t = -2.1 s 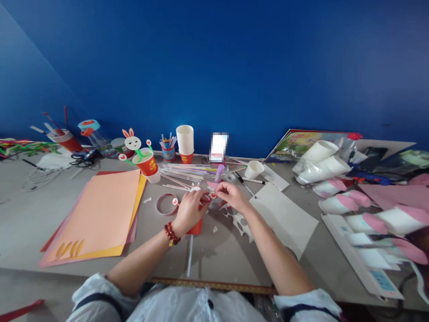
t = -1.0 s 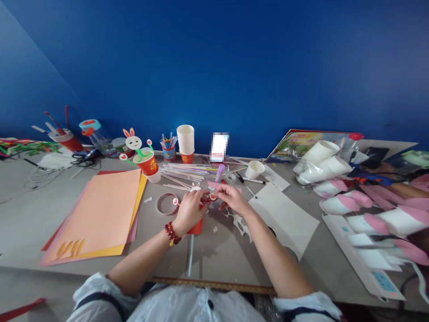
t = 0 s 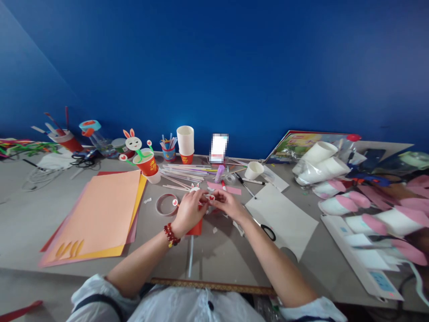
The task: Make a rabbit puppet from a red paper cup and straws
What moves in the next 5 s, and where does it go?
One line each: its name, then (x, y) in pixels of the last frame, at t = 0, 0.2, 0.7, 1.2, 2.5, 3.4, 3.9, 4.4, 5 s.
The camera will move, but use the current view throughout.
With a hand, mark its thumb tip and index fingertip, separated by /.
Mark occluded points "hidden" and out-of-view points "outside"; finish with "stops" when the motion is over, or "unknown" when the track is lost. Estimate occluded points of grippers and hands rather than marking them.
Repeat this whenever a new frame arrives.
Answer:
red paper cup rabbit puppet with pink and orange straw arms: (196, 226) (197, 223) (198, 218) (204, 217) (207, 213) (208, 214) (205, 211) (200, 208) (198, 206)
left hand: (207, 203)/(210, 194) (205, 203)/(206, 194) (190, 215)/(191, 207) (203, 217)/(198, 203) (210, 216)/(201, 196) (209, 215)/(202, 196) (205, 212)/(198, 194) (195, 208)/(191, 194) (203, 212)/(194, 194)
right hand: (210, 200)/(212, 198) (210, 200)/(213, 201) (215, 200)/(216, 202) (228, 199)/(229, 203) (230, 196)/(232, 201) (227, 198)/(227, 196) (219, 209)/(217, 205) (195, 240)/(198, 242) (195, 237)/(199, 243)

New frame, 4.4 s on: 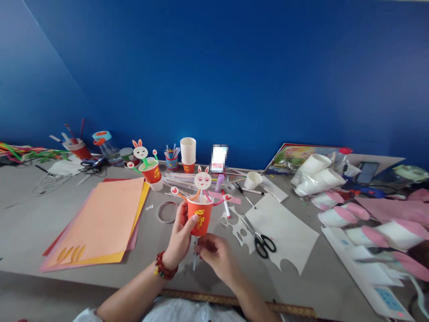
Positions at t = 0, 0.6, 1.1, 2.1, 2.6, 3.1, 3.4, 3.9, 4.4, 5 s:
red paper cup rabbit puppet with pink and orange straw arms: (200, 215) (198, 212) (195, 208) (212, 226) (213, 231) (212, 228) (213, 229) (211, 227) (208, 229) (201, 234)
left hand: (195, 214)/(192, 201) (202, 218)/(195, 200) (199, 214)/(190, 194) (192, 218)/(195, 207) (196, 214)/(198, 213) (197, 212)/(197, 211) (197, 212)/(198, 211) (197, 219)/(201, 208) (199, 229)/(200, 210) (189, 226)/(196, 214)
right hand: (194, 246)/(197, 248) (194, 243)/(198, 250) (194, 252)/(196, 259) (206, 245)/(211, 221) (211, 247)/(212, 225) (207, 247)/(210, 224) (208, 246)/(211, 226) (204, 246)/(209, 223) (254, 222)/(248, 205) (254, 216)/(256, 219)

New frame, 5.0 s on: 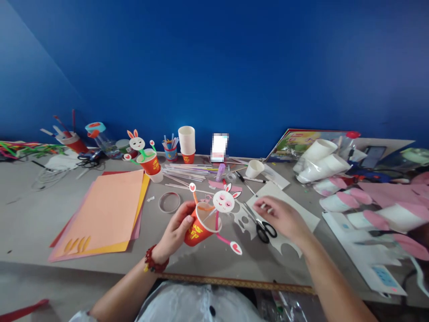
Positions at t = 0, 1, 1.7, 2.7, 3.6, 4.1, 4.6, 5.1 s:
red paper cup rabbit puppet with pink and orange straw arms: (203, 224) (196, 226) (203, 233) (205, 233) (210, 232) (209, 234) stops
black-handled scissors: (261, 225) (270, 219) (249, 221) (248, 218) (251, 215) (250, 214) (249, 213) (257, 222)
left hand: (191, 216)/(198, 205) (186, 207)/(204, 210) (194, 216)/(205, 212) (193, 222)/(207, 214) (194, 223)/(207, 213) (192, 222)/(205, 212) (191, 222)/(204, 214) (194, 224)/(208, 218)
right hand: (256, 205)/(258, 207) (275, 227)/(275, 225) (262, 226)/(259, 219) (265, 218)/(260, 220) (269, 214)/(261, 215) (269, 215)/(265, 219) (270, 215)/(265, 218) (266, 223)/(271, 226)

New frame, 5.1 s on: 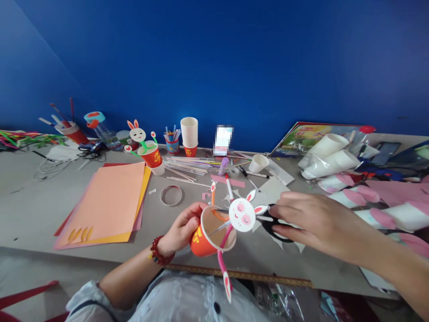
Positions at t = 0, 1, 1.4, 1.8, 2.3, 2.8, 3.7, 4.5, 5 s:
red paper cup rabbit puppet with pink and orange straw arms: (212, 231) (211, 230) (206, 235) (203, 239) (204, 238) (208, 235) (208, 232) stops
black-handled scissors: (263, 219) (262, 216) (259, 218) (259, 221) (260, 219) (265, 231) (262, 228) (260, 218) (260, 218)
left hand: (196, 219)/(211, 213) (199, 214)/(211, 209) (199, 215)/(212, 215) (202, 216)/(214, 222) (203, 217)/(215, 221) (203, 219)/(214, 218) (202, 214)/(214, 212) (203, 212)/(213, 212) (203, 209)/(212, 211)
right hand: (272, 220)/(276, 223) (281, 215)/(282, 224) (286, 214)/(280, 223) (292, 215)/(280, 223) (285, 218)/(280, 226) (267, 237)/(272, 242) (262, 237)/(263, 234) (278, 216)/(278, 222) unknown

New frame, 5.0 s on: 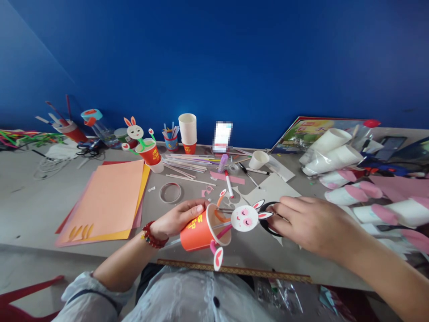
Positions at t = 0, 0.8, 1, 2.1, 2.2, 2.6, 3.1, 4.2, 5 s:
red paper cup rabbit puppet with pink and orange straw arms: (204, 228) (204, 228) (204, 228) (207, 228) (206, 229) (206, 228) (213, 215) (207, 199) (201, 196)
black-handled scissors: (258, 214) (257, 214) (258, 214) (260, 219) (260, 217) (261, 206) (243, 205) stops
left hand: (201, 206)/(211, 208) (200, 206)/(212, 208) (201, 206)/(212, 208) (202, 208)/(211, 212) (202, 208)/(211, 212) (201, 210)/(211, 209) (205, 209)/(212, 191) (201, 193)/(201, 179) (195, 190)/(196, 177)

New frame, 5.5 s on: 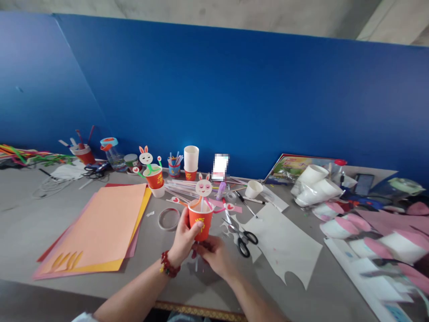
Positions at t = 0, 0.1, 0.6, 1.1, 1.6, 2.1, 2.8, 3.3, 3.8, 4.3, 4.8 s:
red paper cup rabbit puppet with pink and orange straw arms: (200, 220) (199, 218) (194, 213) (195, 214) (194, 212) (195, 215) (197, 217) (195, 215) (198, 219) (199, 223) (210, 224)
left hand: (199, 217)/(195, 201) (200, 216)/(196, 201) (196, 213)/(191, 197) (197, 213)/(193, 200) (197, 212)/(193, 199) (199, 214)/(195, 203) (200, 216)/(196, 205) (198, 214)/(194, 202) (200, 217)/(197, 206) (192, 209)/(208, 215) (207, 241)/(205, 210)
right hand: (192, 244)/(193, 252) (191, 246)/(194, 256) (189, 249)/(193, 260) (190, 247)/(191, 261) (190, 247)/(190, 262) (193, 243)/(192, 259) (191, 246)/(193, 262) (190, 249)/(193, 265) (193, 244)/(194, 260) (202, 248)/(207, 260) (228, 240)/(228, 231)

